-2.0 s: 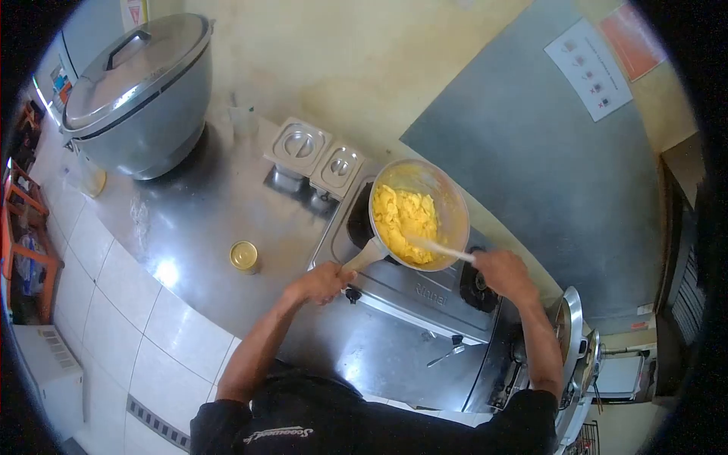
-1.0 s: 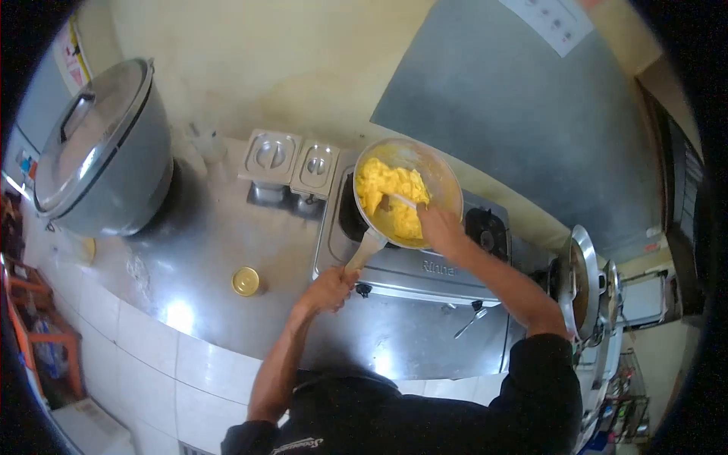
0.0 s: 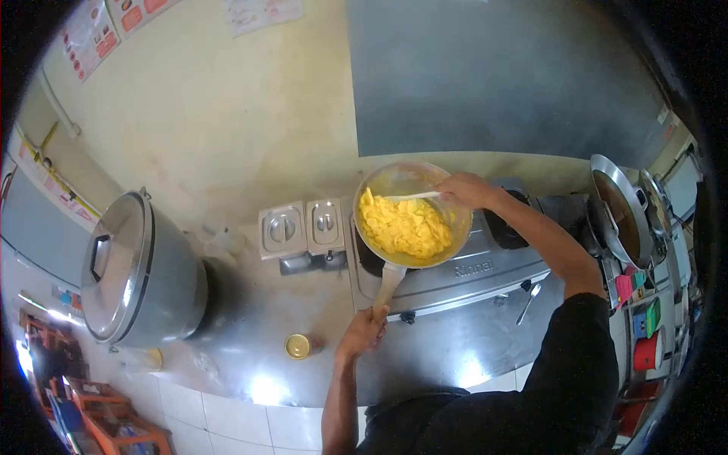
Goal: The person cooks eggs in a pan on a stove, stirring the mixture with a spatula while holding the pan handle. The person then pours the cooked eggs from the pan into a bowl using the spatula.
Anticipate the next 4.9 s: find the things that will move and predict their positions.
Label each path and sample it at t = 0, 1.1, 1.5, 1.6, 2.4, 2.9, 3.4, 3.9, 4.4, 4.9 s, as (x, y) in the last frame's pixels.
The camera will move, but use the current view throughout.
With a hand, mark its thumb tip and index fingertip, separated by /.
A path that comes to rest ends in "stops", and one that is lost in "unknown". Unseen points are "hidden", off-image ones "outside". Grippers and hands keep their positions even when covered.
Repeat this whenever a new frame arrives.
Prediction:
white spatula: (414, 197) (394, 214) (393, 230) (393, 215) (399, 205) (450, 244) (433, 192) (436, 197) (425, 233) (425, 218)
yellow scrambled eggs: (404, 225) (407, 238) (402, 241) (404, 238) (405, 230) (410, 221) (408, 220) (403, 217) (402, 231) (406, 235)
right hand: (444, 201)/(440, 196) (422, 209)/(424, 205) (421, 224)/(426, 223) (424, 219)/(428, 218) (424, 220)/(424, 219) (485, 248)/(481, 243) (467, 202)/(468, 197) (450, 201)/(454, 202) (472, 238)/(461, 227) (458, 231)/(459, 230)

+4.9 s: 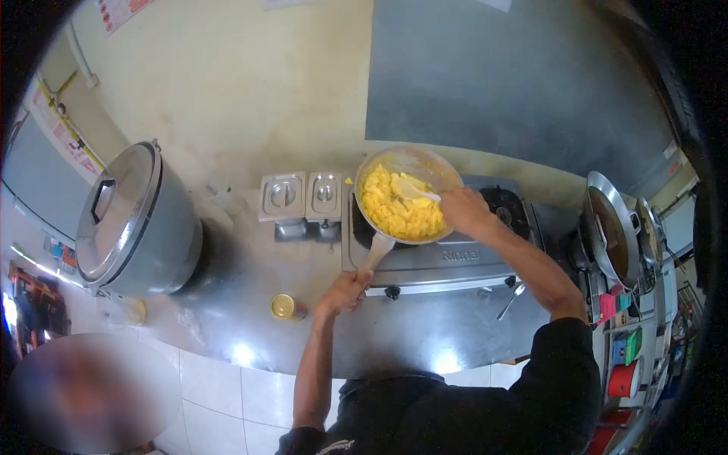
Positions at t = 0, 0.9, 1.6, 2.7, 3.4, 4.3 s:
white spatula: (420, 193) (383, 194) (421, 161) (447, 185) (432, 210) (427, 231)
right hand: (449, 209)/(451, 209) (405, 205)/(408, 206) (449, 153)/(451, 152) (466, 187)/(470, 189) (478, 208)/(463, 201) (464, 227)/(462, 223)

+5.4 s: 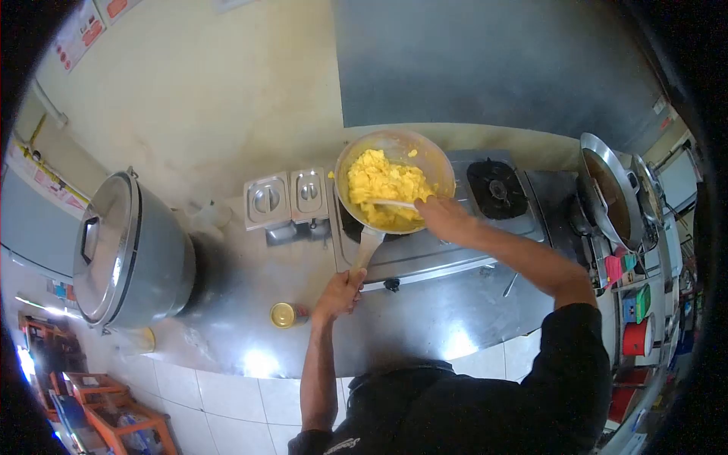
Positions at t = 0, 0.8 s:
white spatula: (391, 204) (424, 191)
right hand: (430, 215)/(427, 212) (453, 198)/(454, 196)

